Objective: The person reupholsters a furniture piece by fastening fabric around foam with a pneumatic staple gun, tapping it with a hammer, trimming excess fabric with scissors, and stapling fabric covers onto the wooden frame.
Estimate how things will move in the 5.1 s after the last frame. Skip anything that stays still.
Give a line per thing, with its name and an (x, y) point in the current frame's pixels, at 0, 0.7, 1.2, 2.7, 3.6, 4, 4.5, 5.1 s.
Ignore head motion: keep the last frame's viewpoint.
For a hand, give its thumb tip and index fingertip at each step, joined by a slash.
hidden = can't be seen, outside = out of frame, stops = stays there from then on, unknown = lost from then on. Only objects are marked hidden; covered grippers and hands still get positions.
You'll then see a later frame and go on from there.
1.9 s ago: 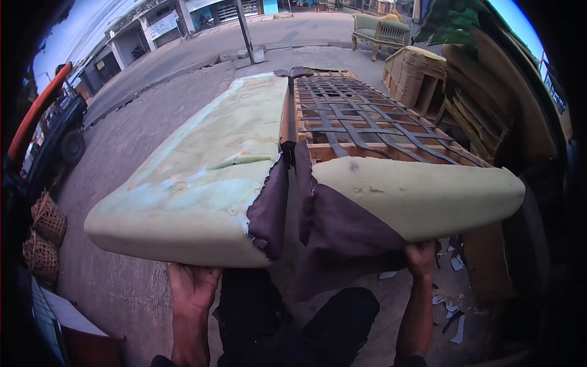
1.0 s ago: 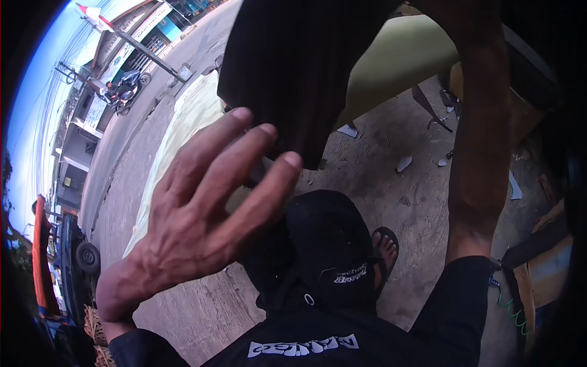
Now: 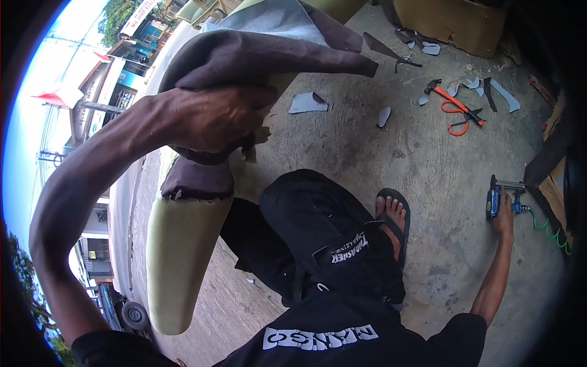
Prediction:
foam-padded wooden sofa frame: (202, 165) (194, 176) (193, 169) (199, 171) (208, 168) (212, 171) stops
blue pneumatic staple gun: (500, 200) (277, 199) (251, 215) (261, 217) (274, 198) (271, 197) (269, 191) (273, 190)
large purple fabric piece: (266, 50) (250, 53) (257, 42) (269, 48) (275, 56) (280, 58) stops
left hand: (259, 136)/(260, 132) (253, 130)/(233, 123) (260, 129)/(251, 121) stops
right hand: (503, 217)/(503, 186) (316, 197)/(328, 205) (272, 220)/(256, 202) (275, 210)/(259, 196) (281, 200)/(265, 191) (277, 196)/(260, 188) (277, 193)/(261, 184) (277, 189)/(271, 190)

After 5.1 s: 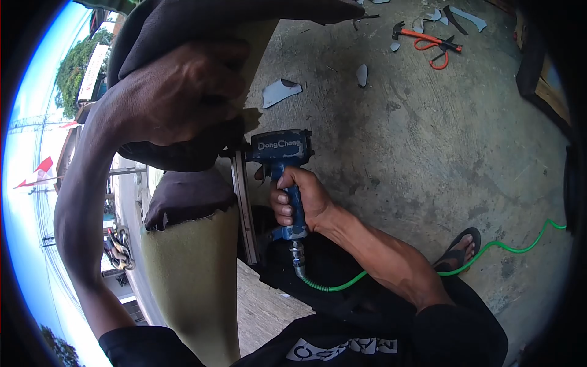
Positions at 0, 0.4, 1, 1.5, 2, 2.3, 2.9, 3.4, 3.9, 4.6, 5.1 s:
foam-padded wooden sofa frame: (188, 179) (190, 178) (193, 178) (182, 216) (187, 193) (185, 189) (186, 183) (184, 183) (181, 181) (195, 182) (188, 214)
blue pneumatic staple gun: (275, 182) (275, 181) (449, 76) (506, 103) stops
orange-handled claw hammer: (425, 38) (425, 38) (425, 38) (425, 38) (406, 64) (323, 168) (291, 166) (339, 182) (245, 158) (375, 149) (413, 150)
large purple fabric piece: (229, 17) (234, 15) (229, 15) (221, 39) (224, 27) (151, 60) (242, 15) (233, 16) (202, 9) (213, 7) (252, 75)
left hand: (232, 103)/(218, 102) (233, 102)/(220, 103) (235, 117)/(225, 116) (204, 116)/(235, 102) (234, 101)/(232, 103) (230, 105)/(222, 102) (227, 94)/(217, 85) (224, 102)/(221, 90) (202, 91)/(207, 69) (215, 96)/(209, 90) (263, 130)/(261, 122)
right hand: (280, 181)/(274, 185) (278, 180)/(266, 184) (451, 88)/(440, 59) (434, 47)/(426, 33) (417, 66)/(423, 64) (379, 143)/(373, 137) (332, 139)/(349, 138) (394, 152)/(390, 141) (293, 136)/(304, 126) (405, 152)/(407, 148) (428, 49)/(445, 54)

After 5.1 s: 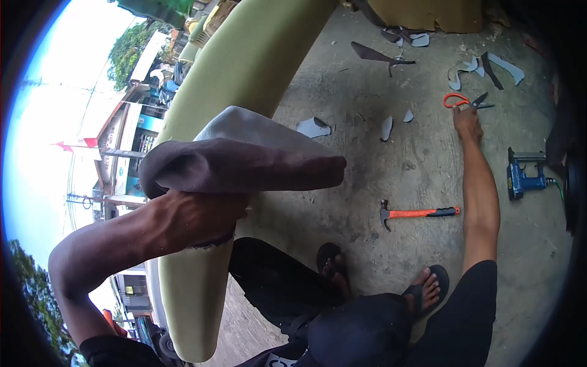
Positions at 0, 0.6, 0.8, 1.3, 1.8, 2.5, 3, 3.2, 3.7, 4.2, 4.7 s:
orange-handled scissors: (466, 104) (466, 117) (464, 126) (387, 215) (310, 277) (270, 229) (272, 225) (272, 229) (260, 229) (275, 243) (277, 238)
large purple fabric piece: (243, 161) (244, 162) (270, 146) (212, 195) (281, 179) (286, 159) (244, 146) (229, 165) (194, 155) (177, 151) (186, 134)
left hand: (244, 206)/(245, 199) (247, 208)/(253, 202) (251, 213)/(258, 207) (209, 231)/(231, 223) (235, 212)/(246, 206) (242, 204)/(246, 199) (212, 209)/(219, 205) (197, 228)/(208, 217) (196, 233)/(209, 222) (171, 228)/(183, 215) (171, 221)/(182, 202)
right hand: (456, 106)/(474, 112) (470, 137)/(474, 136) (469, 148)/(473, 147) (385, 226)/(389, 224) (312, 288)/(307, 270) (263, 237)/(270, 212) (264, 239)/(275, 218) (262, 235)/(276, 215) (247, 233)/(256, 209) (260, 239)/(274, 223) (262, 246)/(277, 231)

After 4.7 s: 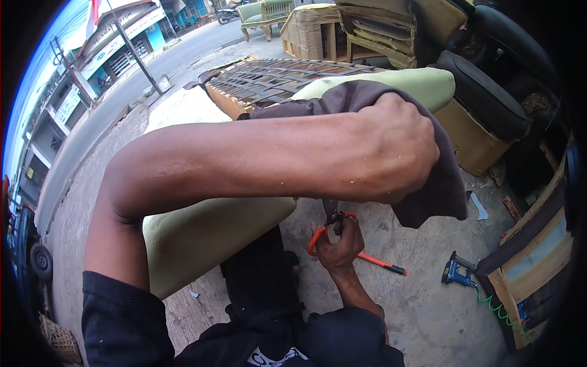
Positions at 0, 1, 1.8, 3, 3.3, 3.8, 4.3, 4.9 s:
orange-handled scissors: (328, 225) (328, 183) (335, 160) (369, 162) (339, 163) (331, 180) (321, 197) (376, 186)
large purple fabric piece: (404, 119) (389, 157) (461, 211) (415, 261) stops
left hand: (387, 163)/(393, 157) (413, 248)/(414, 239) (458, 274)/(456, 265) (303, 191)/(316, 180) (311, 184)/(330, 174) (316, 187)/(335, 177) (317, 197)/(329, 193) (321, 197)/(329, 192)
right hand: (314, 225)/(338, 219) (307, 194)/(332, 183) (317, 180)/(336, 174) (364, 192)/(429, 156) (323, 189)/(397, 150) (337, 186)/(376, 181) (332, 191)/(344, 186) (330, 214)/(331, 209)

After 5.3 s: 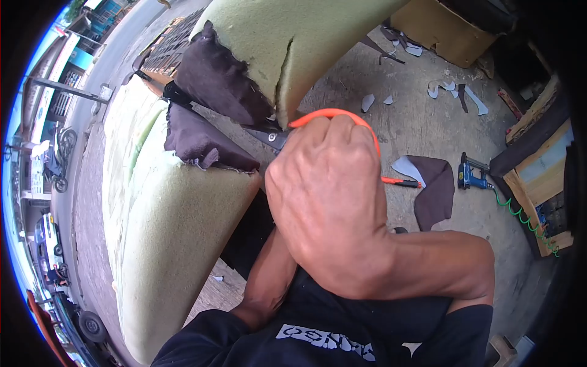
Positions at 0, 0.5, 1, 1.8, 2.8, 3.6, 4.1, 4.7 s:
orange-handled scissors: (298, 133) (299, 120) (272, 169) (316, 126) (306, 119) hidden hidden (403, 192)
small purple fabric strip: hidden hidden hidden hidden (308, 136) (302, 147) (292, 145) (361, 195)
left hand: (284, 153)/(294, 136) (283, 151)/(291, 132) (294, 145)/(301, 125) (306, 145)/(312, 129) (315, 139)/(318, 132) (326, 155)/(330, 175) (326, 162)/(335, 161) (367, 219)/(358, 204)
right hand: (313, 160)/(324, 150) (306, 161)/(316, 158) (310, 143)/(315, 143) (286, 163)/(283, 160) (269, 137)/(266, 134) (250, 143)/(247, 138) (266, 116)/(264, 110) (403, 197)/(415, 199)

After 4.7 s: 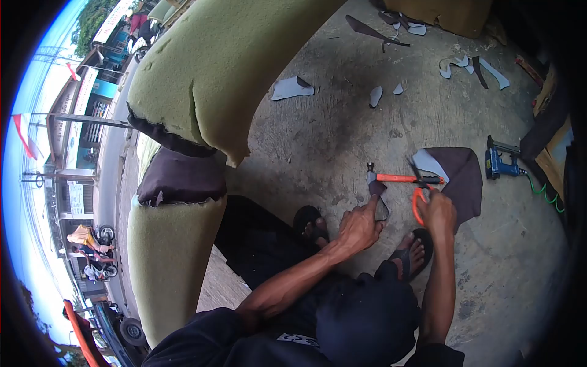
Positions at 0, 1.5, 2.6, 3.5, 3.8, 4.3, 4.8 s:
foam-padded wooden sofa frame: (179, 151) (188, 158) (222, 134) (224, 122) stops
blue pneumatic staple gun: (501, 161) (501, 161) (502, 160) (505, 271) hidden (57, 306) (71, 235)
orange-handled scissors: (421, 191) (490, 239) stops
small purple fabric strip: (378, 197) hidden (436, 230) (436, 230) (436, 230) hidden hidden
left hand: (377, 225)/(368, 209) (199, 223)/(184, 185) (305, 230)/(304, 223) outside outside (105, 324)/(110, 324) (105, 284)/(108, 286)
right hand: (417, 197)/(432, 198) (424, 195)/(435, 181) (466, 160)/(467, 143) (503, 311)/(505, 296) unknown

